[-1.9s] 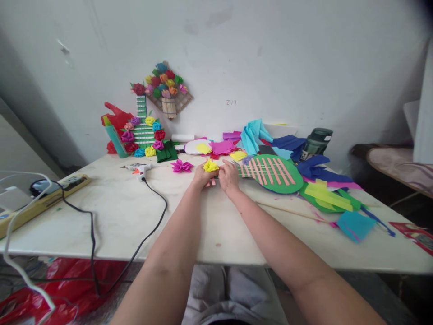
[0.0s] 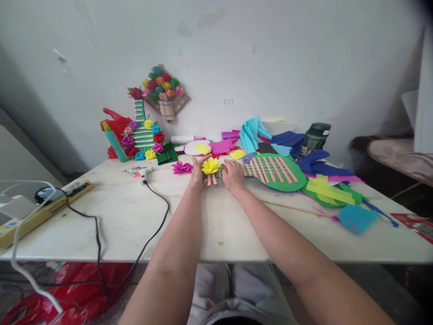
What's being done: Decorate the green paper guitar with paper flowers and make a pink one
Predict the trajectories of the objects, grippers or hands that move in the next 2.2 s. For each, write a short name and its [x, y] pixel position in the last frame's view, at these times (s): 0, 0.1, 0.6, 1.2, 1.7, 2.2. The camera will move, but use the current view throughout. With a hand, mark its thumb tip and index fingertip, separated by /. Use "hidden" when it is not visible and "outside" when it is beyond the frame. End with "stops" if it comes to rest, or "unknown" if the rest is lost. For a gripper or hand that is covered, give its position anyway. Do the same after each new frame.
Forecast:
right hand: [225, 169]/[220, 166] [225, 169]/[220, 166] [220, 170]/[215, 168] [209, 180]/[211, 169] [215, 174]/[217, 169] [217, 171]/[214, 180]

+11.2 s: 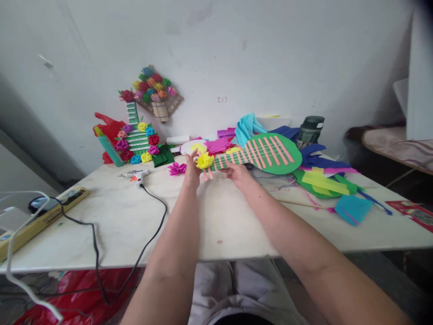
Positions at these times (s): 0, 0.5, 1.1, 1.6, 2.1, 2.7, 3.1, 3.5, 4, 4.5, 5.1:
green paper guitar: [265, 153] [266, 154] [262, 160] [264, 170] [259, 171] [260, 171] [262, 171] [265, 172] stops
yellow paper flower: [205, 161] [205, 161] [207, 156] [205, 150] [200, 152] [199, 150] [197, 151] [196, 154] stops
left hand: [184, 154]/[197, 149] [192, 155]/[204, 154] [190, 158]/[208, 160] [208, 165]/[208, 158] [202, 166]/[201, 156] [200, 167]/[197, 155] [194, 163]/[193, 157] [193, 160]/[190, 158] [194, 163]/[193, 160] stops
right hand: [225, 161]/[224, 161] [225, 162]/[225, 161] [225, 161]/[223, 161] [222, 160]/[218, 163] [214, 166]/[211, 160] [215, 170]/[216, 151] [220, 167]/[217, 154] stops

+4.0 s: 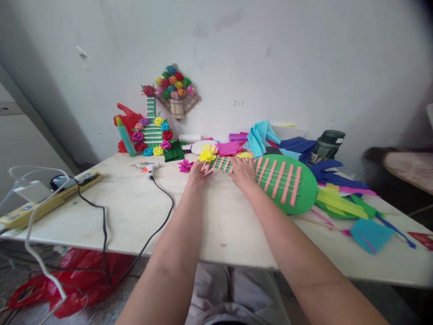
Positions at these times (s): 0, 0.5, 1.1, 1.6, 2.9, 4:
green paper guitar: [278, 181] [278, 179] [279, 180] [279, 180] [278, 179] [279, 170]
right hand: [231, 170]/[229, 158] [231, 170]/[228, 157] [231, 170]/[229, 157] [231, 170]/[230, 156] [232, 170]/[229, 156] [240, 165]/[234, 153]

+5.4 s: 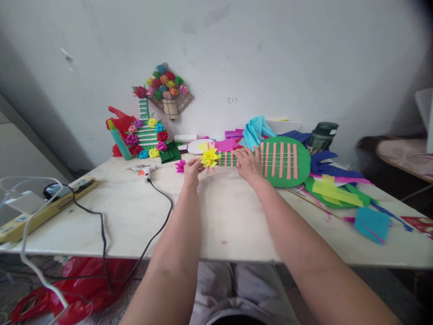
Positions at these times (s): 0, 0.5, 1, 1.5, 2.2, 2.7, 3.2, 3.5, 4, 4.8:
green paper guitar: [273, 162] [273, 161] [270, 160] [270, 160] [278, 167] stops
left hand: [203, 158]/[201, 160] [204, 156]/[202, 154] [201, 156]/[199, 156] [201, 156]/[199, 156] [201, 158]/[203, 154] [220, 164]/[219, 162] [220, 162]/[219, 161] stops

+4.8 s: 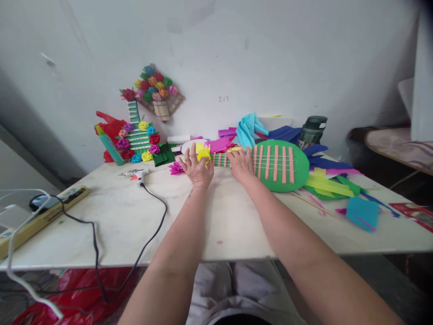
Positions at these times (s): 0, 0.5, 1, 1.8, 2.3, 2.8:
left hand: [211, 161]/[211, 163] [211, 161]/[210, 164] [210, 160]/[211, 164] [193, 160]/[193, 158] [200, 159]/[199, 155] [204, 163]/[201, 157]

